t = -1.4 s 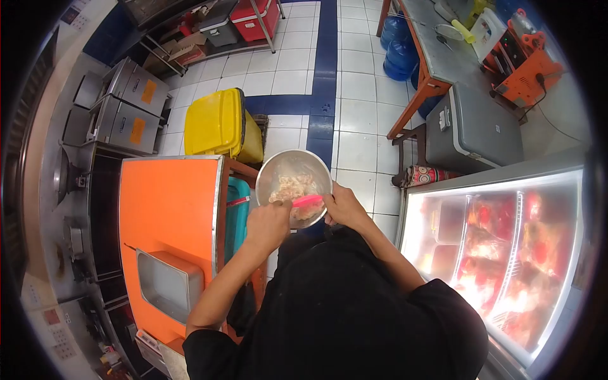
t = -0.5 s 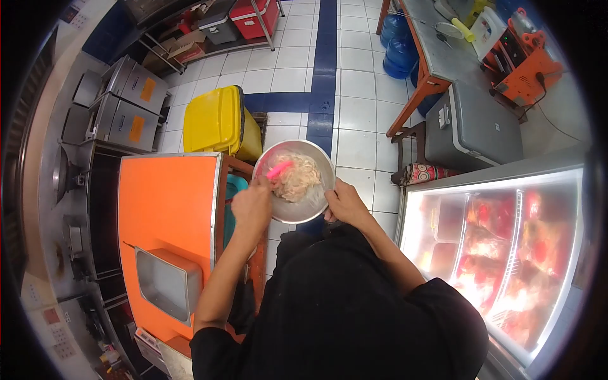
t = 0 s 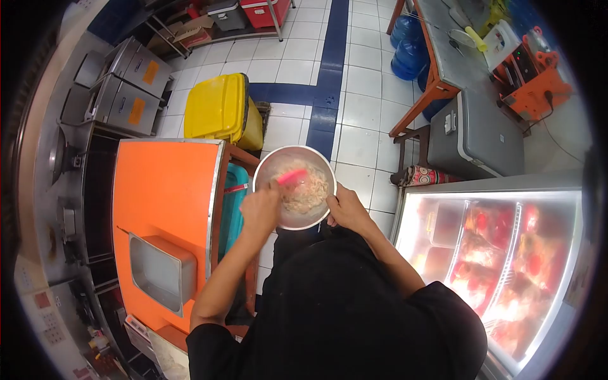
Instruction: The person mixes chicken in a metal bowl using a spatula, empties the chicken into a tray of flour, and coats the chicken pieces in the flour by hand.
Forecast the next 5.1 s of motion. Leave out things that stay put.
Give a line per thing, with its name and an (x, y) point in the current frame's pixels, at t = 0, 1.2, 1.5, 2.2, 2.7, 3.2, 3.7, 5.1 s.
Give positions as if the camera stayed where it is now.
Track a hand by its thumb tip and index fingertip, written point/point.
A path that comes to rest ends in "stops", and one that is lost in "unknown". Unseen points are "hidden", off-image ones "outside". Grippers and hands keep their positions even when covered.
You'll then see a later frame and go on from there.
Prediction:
round metal mixing bowl: (295, 187) (240, 224) (209, 310) (177, 366) (155, 360) (150, 363) (148, 371) (169, 323)
pink spatula: (293, 177) (282, 211) (221, 270) (181, 345) (174, 329) (162, 340) (165, 338) (179, 316)
pile of raw chicken pieces: (303, 190) (263, 198) (232, 269) (188, 338) (166, 340) (169, 340) (183, 350) (183, 350)
left hand: (271, 200)/(271, 193) (246, 266)/(244, 258) (209, 332)/(207, 330) outside (168, 371)/(159, 367) (164, 376)/(155, 371) (167, 376)/(158, 372) (172, 378)/(173, 378)
right hand: (331, 194)/(326, 192) (276, 217)/(273, 217) (225, 304)/(226, 301) (175, 364)/(176, 361) (155, 359)/(151, 352) (155, 362)/(142, 358) (154, 368)/(142, 370) (175, 373)/(178, 372)

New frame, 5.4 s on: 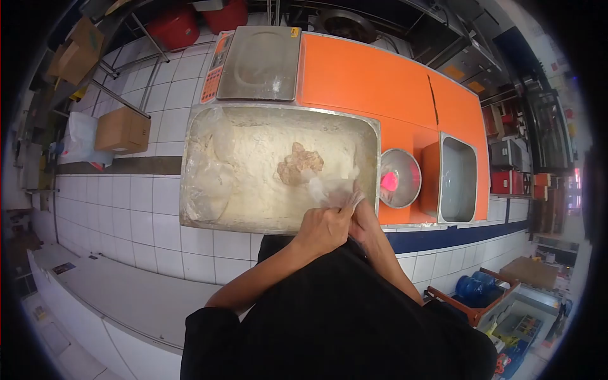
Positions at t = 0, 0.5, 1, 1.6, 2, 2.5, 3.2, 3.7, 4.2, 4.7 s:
clear plastic flour bag: (207, 183) (207, 183) (207, 183) (207, 183) (207, 183) (221, 163) (254, 167) (270, 176) (272, 176) (284, 169)
left hand: (348, 217)/(344, 214) (351, 222)/(350, 219) (353, 202)/(350, 196) (359, 216)/(353, 216) (204, 209)/(181, 208) (203, 180)/(206, 180) (245, 213)/(242, 180) (287, 191)/(265, 173) (293, 175)/(279, 170) (294, 172)/(284, 164)
right hand: (355, 181)/(335, 188) (360, 174)/(339, 176) (346, 176)/(334, 171) (339, 153)/(314, 155) (283, 164)/(277, 165) (246, 176)/(246, 146) (278, 191)/(273, 172) (290, 206)/(288, 187) (296, 183)/(296, 175) (307, 169)/(306, 166)

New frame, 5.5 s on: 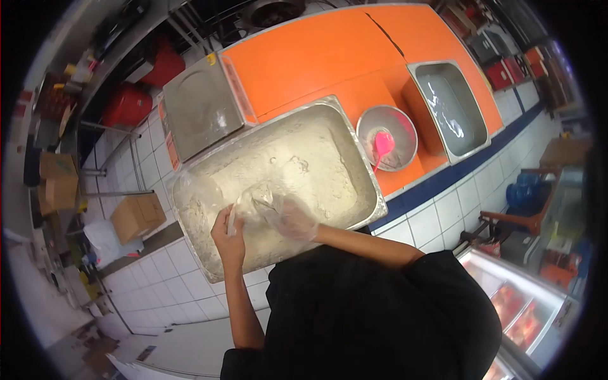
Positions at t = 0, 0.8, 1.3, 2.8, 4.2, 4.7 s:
pile of raw chicken pieces: (297, 166) (276, 198) (265, 214) (250, 205) (265, 216) (267, 188)
clear plastic flour bag: (237, 204) (200, 235) stops
left hand: (238, 218)/(237, 209) (176, 253)/(178, 248) (178, 258)/(178, 253) stops
right hand: (263, 218)/(262, 198) (284, 217)/(265, 201) (294, 204)/(290, 181) (249, 220)/(242, 195) (269, 219)/(260, 202) (302, 193)/(306, 186)

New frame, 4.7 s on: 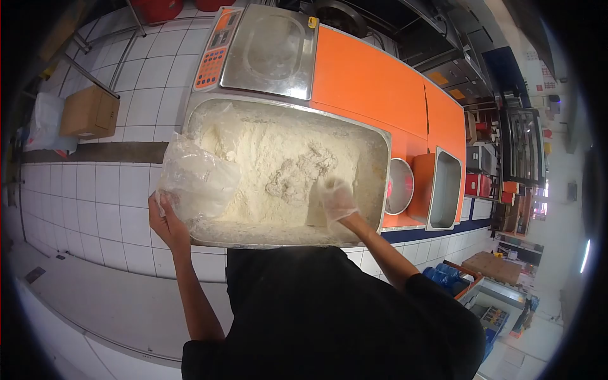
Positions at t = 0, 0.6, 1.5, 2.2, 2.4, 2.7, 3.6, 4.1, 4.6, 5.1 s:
pile of raw chicken pieces: (300, 172) (300, 172) (281, 175) (291, 165) (281, 173) (277, 187) (279, 166) (271, 171) stops
right hand: (318, 193)/(321, 187) (242, 205)/(251, 203) (267, 197)/(270, 159) (270, 214)/(266, 182) (279, 178)/(299, 147) (281, 192)/(281, 171) (303, 218)/(287, 212) (278, 179)/(272, 156) (269, 191)/(259, 165) (269, 187)/(275, 148)

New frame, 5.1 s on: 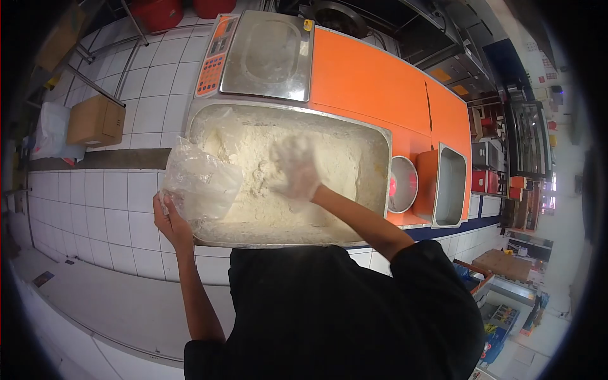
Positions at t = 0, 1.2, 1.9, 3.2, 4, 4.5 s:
pile of raw chicken pieces: (270, 174) (292, 175) (281, 177) (277, 161) (290, 176) (281, 183)
clear plastic flour bag: (202, 181) (192, 189) stops
left hand: (166, 195)/(171, 188) (157, 209)/(164, 200) (158, 208)/(165, 199) stops
right hand: (271, 188)/(275, 149) (265, 222)/(249, 209) (292, 222)/(268, 193) (263, 205)/(254, 187) (240, 213)/(239, 199) (283, 219)/(276, 182)

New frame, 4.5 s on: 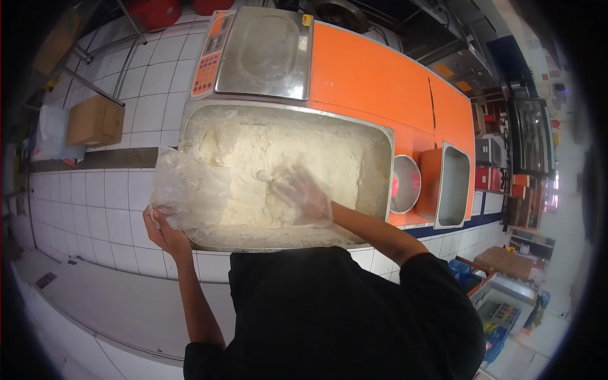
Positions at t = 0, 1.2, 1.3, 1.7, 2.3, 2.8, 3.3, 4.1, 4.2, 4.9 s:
pile of raw chicken pieces: (280, 184) (279, 181) (279, 181) (267, 181) (258, 187) (262, 174) (248, 167) (282, 182) (288, 177) (283, 170)
right hand: (282, 221)/(275, 183) (244, 218)/(255, 211) (248, 216)/(255, 210) (269, 196)/(265, 171) (257, 180)/(251, 170) (263, 190)/(267, 154) (239, 188)/(236, 156) (276, 208)/(266, 172) (287, 203)/(283, 163) (274, 179)/(282, 154)

